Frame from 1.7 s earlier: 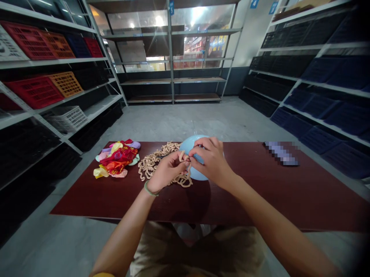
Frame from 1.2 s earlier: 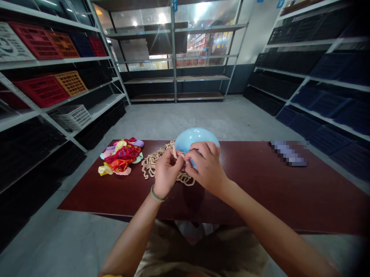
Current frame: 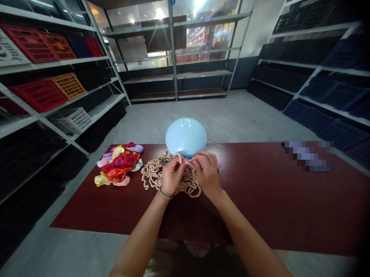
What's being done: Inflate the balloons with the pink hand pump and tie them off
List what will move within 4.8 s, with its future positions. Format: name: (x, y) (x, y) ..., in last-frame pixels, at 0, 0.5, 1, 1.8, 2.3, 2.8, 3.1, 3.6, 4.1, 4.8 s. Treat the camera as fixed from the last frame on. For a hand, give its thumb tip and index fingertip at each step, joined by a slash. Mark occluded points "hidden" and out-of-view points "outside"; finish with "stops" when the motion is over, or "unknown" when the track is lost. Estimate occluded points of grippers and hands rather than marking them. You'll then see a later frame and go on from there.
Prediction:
light blue balloon: (186, 137) (183, 137) (190, 138) (190, 139) (187, 140) (187, 140) (190, 135) (179, 97) (175, 143) (175, 143)
short beige string: (184, 160) (183, 163) (186, 164) (186, 164) (188, 165) (190, 164) (183, 159) (187, 116) hidden hidden
left hand: (185, 162)/(186, 164) (186, 165)/(185, 165) (187, 165)/(186, 165) (184, 163)/(183, 164) (184, 163)/(184, 166) (186, 163)/(184, 166) (180, 158)/(179, 162) (190, 120)/(187, 115) (178, 134)/(181, 131) (128, 168)/(130, 162)
right hand: (196, 161)/(192, 160) (189, 165)/(188, 162) (195, 164)/(191, 161) (197, 162)/(195, 162) (203, 161)/(199, 159) (205, 159)/(202, 156) (200, 163)/(197, 156) (214, 157)/(216, 147) (207, 159)/(204, 154) (182, 176)/(179, 173)

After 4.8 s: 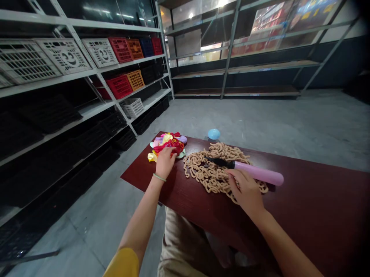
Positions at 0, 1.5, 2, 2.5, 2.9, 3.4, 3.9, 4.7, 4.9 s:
pink hand pump: (246, 169) (246, 169) (246, 169) (241, 169) (239, 169) (234, 171) (230, 171) (234, 171) (227, 173)
red printed balloon: (172, 145) (236, 175) (231, 161) (195, 149) (191, 148) (193, 148) (197, 151) (207, 121) (196, 123)
left hand: (176, 154)/(177, 149) (230, 167)/(239, 183) (222, 163)/(225, 167) (198, 149)/(199, 143) (195, 147)/(194, 143) (198, 147)/(197, 143) (206, 146)/(210, 149) (219, 132)/(221, 140) (204, 129)/(206, 136)
right hand: (231, 177)/(226, 172) (253, 166)/(249, 164) (254, 165)/(249, 158) (250, 176)/(245, 162) (247, 180)/(241, 164) (242, 182)/(235, 167) (236, 182)/(236, 165) (236, 182)/(238, 165) (231, 186)/(232, 168)

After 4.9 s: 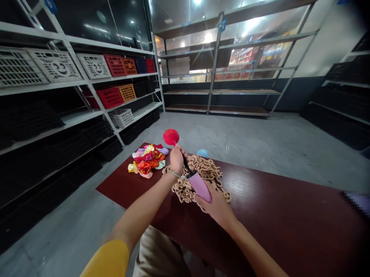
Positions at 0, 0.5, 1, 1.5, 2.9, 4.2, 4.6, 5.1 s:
pink hand pump: (197, 182) (200, 185) (194, 183) (195, 183) (197, 182) (206, 177) (203, 178) (200, 181)
red printed balloon: (171, 137) (177, 139) (157, 126) (160, 132) (170, 138) (178, 136) (157, 117) (167, 127)
left hand: (178, 142)/(180, 148) (185, 148)/(187, 155) (167, 133)/(169, 139) (172, 136)/(173, 142) (176, 141)/(178, 148) (191, 144)/(193, 150) (175, 130)/(177, 135) (179, 135)/(181, 141)
right hand: (199, 195)/(201, 177) (199, 195)/(201, 179) (199, 197)/(199, 180) (198, 197)/(199, 178) (201, 194)/(203, 176) (209, 189)/(212, 172) (207, 190)/(209, 173) (202, 192)/(204, 175)

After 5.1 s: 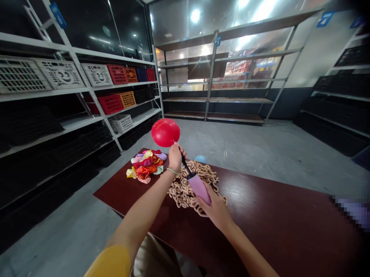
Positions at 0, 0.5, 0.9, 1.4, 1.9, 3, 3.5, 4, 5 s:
red printed balloon: (165, 132) (178, 135) (158, 139) (170, 139) (187, 132) (169, 151) (165, 132) (179, 126) (174, 125)
left hand: (177, 140)/(178, 146) (187, 150)/(188, 156) (177, 142)/(178, 147) (172, 138)/(174, 142) (185, 149)/(186, 154) (185, 149)/(186, 155) (178, 141)/(179, 146) (182, 139)/(183, 144) (188, 145)/(189, 151)

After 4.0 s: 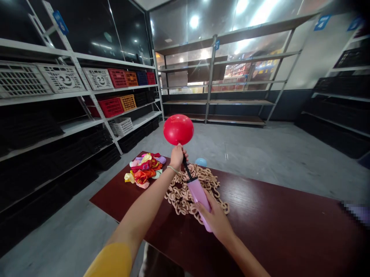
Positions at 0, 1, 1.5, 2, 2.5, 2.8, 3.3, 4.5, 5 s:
pink hand pump: (199, 197) (203, 195) (208, 186) (210, 191) (229, 197) (222, 196) (217, 194) (218, 196) (219, 197)
red printed balloon: (179, 129) (173, 129) (167, 156) (163, 154) (167, 159) (166, 160) (161, 153) (162, 153) (156, 153)
left hand: (182, 143)/(183, 148) (188, 149)/(189, 156) (185, 161)/(187, 167) (182, 162)/(185, 168) (182, 164)/(186, 170) (193, 167)/(196, 173) (182, 163)/(184, 169) (173, 161)/(178, 167) (182, 165)/(187, 171)

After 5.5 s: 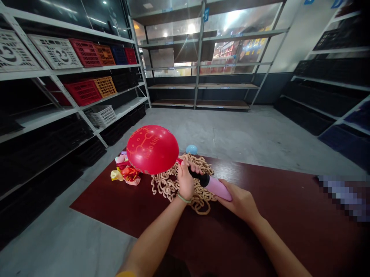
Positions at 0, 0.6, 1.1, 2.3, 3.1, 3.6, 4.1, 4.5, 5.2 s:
pink hand pump: (213, 185) (213, 184) (212, 182) (207, 180) (212, 189) stops
red printed balloon: (153, 150) (154, 149) (154, 149) (163, 130) (246, 164) (245, 161) (178, 149) (157, 161) (180, 172)
short beige string: hidden hidden hidden hidden hidden hidden hidden (190, 183) (241, 155)
left hand: (184, 159)/(190, 167) (186, 159)/(190, 166) (179, 157)/(184, 163) (172, 164)/(176, 171) (201, 180)/(203, 182) (194, 172)/(195, 181) (150, 160)/(153, 160) (130, 161)/(134, 159) (143, 155)/(146, 154)
right hand: (220, 194)/(219, 180) (217, 194)/(218, 180) (218, 192)/(219, 179) (216, 189)/(213, 176) (209, 177)/(198, 169) (212, 175)/(195, 171) (190, 186)/(180, 181) (192, 181)/(191, 183) (251, 145)/(246, 149)

